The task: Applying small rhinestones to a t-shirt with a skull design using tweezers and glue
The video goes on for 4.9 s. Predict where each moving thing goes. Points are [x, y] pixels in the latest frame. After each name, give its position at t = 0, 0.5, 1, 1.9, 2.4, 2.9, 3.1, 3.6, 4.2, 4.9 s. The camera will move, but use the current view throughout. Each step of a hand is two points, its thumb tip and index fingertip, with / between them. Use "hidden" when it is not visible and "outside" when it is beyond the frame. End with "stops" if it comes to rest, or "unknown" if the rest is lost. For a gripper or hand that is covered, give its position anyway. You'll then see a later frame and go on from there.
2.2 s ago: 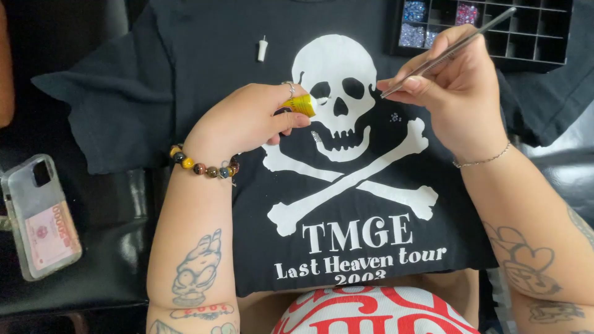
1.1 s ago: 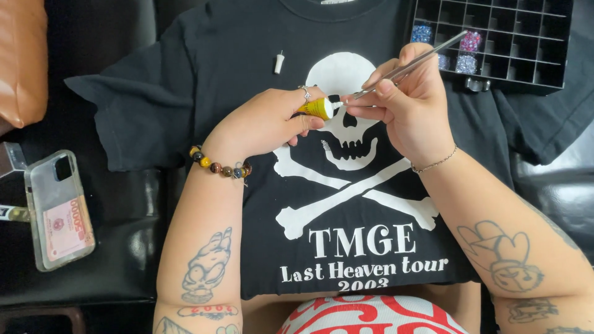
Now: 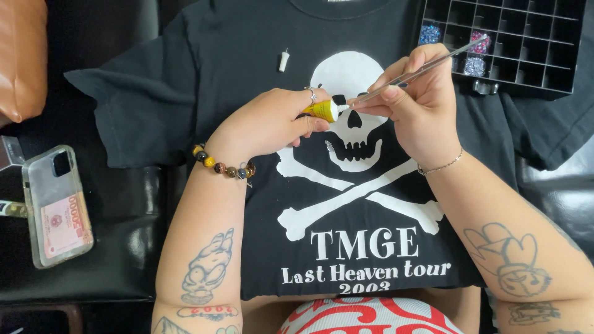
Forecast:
metal tweezers: [418, 71] [417, 79] [420, 81] [419, 88] [417, 88] [417, 88] [417, 88] [417, 88] [408, 84] [364, 127]
tiny rhinestone: [350, 106] [350, 109] [350, 108] [348, 109] [347, 109] [348, 109] [348, 109] [347, 109] [349, 109] [333, 153]
left hand: [322, 123]/[327, 121] [322, 123]/[328, 119] [324, 123]/[327, 121] [323, 124]/[325, 121] [320, 121]/[323, 122] [319, 120]/[321, 123] [319, 121]/[323, 122] [320, 122]/[324, 120] [311, 118]/[327, 113] [315, 114]/[318, 97]
right hand: [382, 87]/[409, 71] [379, 93]/[409, 77] [379, 94]/[409, 79] [377, 95]/[405, 86] [378, 96]/[404, 86] [377, 97]/[404, 86] [379, 97]/[404, 85] [378, 96]/[403, 87] [371, 98]/[390, 88] [350, 141]/[352, 144]

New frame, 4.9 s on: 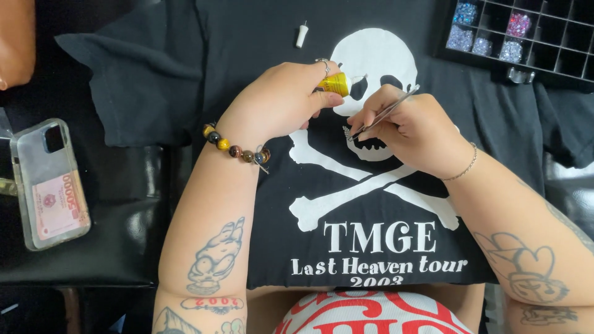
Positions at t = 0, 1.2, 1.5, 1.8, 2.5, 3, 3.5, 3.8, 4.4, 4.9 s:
left hand: [335, 96]/[337, 77] [336, 97]/[338, 79] [335, 97]/[339, 84] [336, 98]/[339, 81] [337, 98]/[339, 80] [336, 134]/[334, 81] [342, 132]/[333, 83] [343, 133]/[333, 82] [341, 131]/[333, 81] [341, 137]/[333, 81]

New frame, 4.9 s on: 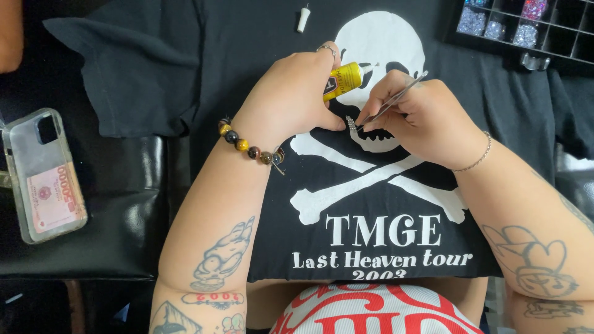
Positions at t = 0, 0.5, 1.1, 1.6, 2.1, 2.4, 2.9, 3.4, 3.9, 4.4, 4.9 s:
metal tweezers: [393, 100] [391, 101] [390, 102] [390, 102] [392, 99] [448, 67] [527, 50] [498, 61] stops
left hand: [343, 128]/[335, 69] [344, 128]/[335, 70] [344, 127]/[335, 71] [344, 127]/[335, 72] [344, 127]/[335, 68] [343, 126]/[336, 68] [346, 114]/[330, 67] [341, 116]/[331, 66] stops
right hand: [373, 117]/[371, 122] [374, 116]/[369, 125] [374, 118]/[369, 124] [374, 117]/[368, 123] [380, 113]/[372, 120] [397, 86]/[420, 82] [485, 77]/[508, 56] [465, 88]/[480, 74] [465, 91]/[481, 79] [460, 94]/[476, 81] [461, 93]/[482, 79]

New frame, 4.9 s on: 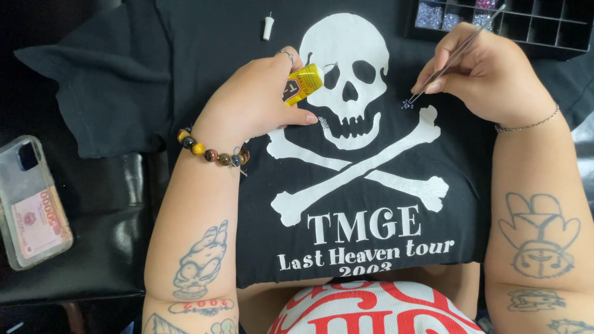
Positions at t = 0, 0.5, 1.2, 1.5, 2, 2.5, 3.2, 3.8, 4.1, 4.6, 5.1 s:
metal tweezers: [457, 55] [383, 120] [466, 46] [466, 51] [457, 57] [464, 53] [380, 96] [381, 105] [389, 95] [384, 102] [395, 91]
right hand: [427, 85]/[443, 70] [373, 131]/[363, 134] [438, 70]/[453, 55] [440, 80]/[450, 66] [434, 86]/[442, 71] [431, 83]/[449, 69] [369, 129]/[369, 114] [372, 133]/[371, 125] [374, 123]/[377, 110] [376, 128]/[376, 118] [380, 122]/[383, 109]

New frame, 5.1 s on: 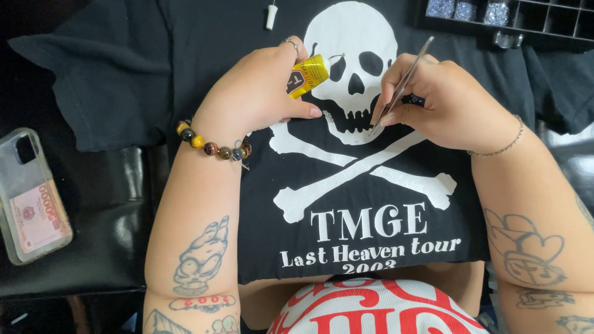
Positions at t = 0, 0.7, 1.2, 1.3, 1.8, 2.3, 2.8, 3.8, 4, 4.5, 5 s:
metal tweezers: [403, 83] [472, 50] [465, 52] [466, 51] [390, 103] [396, 102] [388, 104] [390, 100] [392, 97] [424, 69] [396, 90]
right hand: [386, 116]/[390, 102] [447, 79]/[460, 63] [444, 82]/[451, 68] [444, 79]/[455, 63] [379, 117]/[369, 127] [382, 122]/[376, 119] [374, 127]/[370, 126] [375, 127]/[373, 120] [378, 124]/[376, 118] [401, 100]/[408, 87] [381, 112]/[385, 105]

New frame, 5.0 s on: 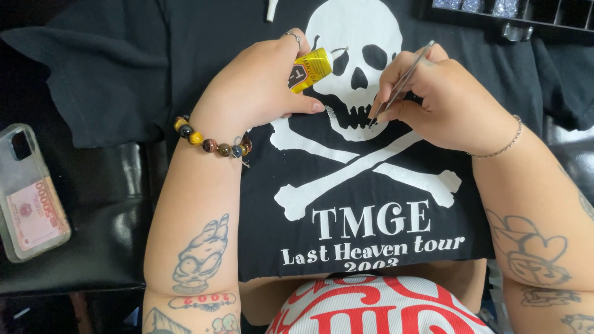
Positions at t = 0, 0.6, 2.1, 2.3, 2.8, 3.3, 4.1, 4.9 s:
yellow glue tube: [310, 70] [310, 70] [310, 70] [310, 69] [309, 69] [309, 70] [310, 69] [317, 85]
metal tweezers: [401, 84] [401, 91] [406, 86] [413, 79] [482, 22] [429, 39] [424, 38] [442, 39]
left hand: [320, 107]/[305, 55] [320, 108]/[305, 57] [323, 107]/[305, 57] [322, 106]/[307, 57] [320, 104]/[307, 57] [319, 104]/[306, 55] [325, 103]/[308, 58] [326, 100]/[326, 98]
right hand: [385, 107]/[390, 100] [384, 109]/[388, 106] [383, 112]/[392, 103] [391, 107]/[395, 98] [461, 23]/[473, 16] [397, 63]/[412, 51] [394, 59]/[409, 49] [387, 62]/[427, 42]

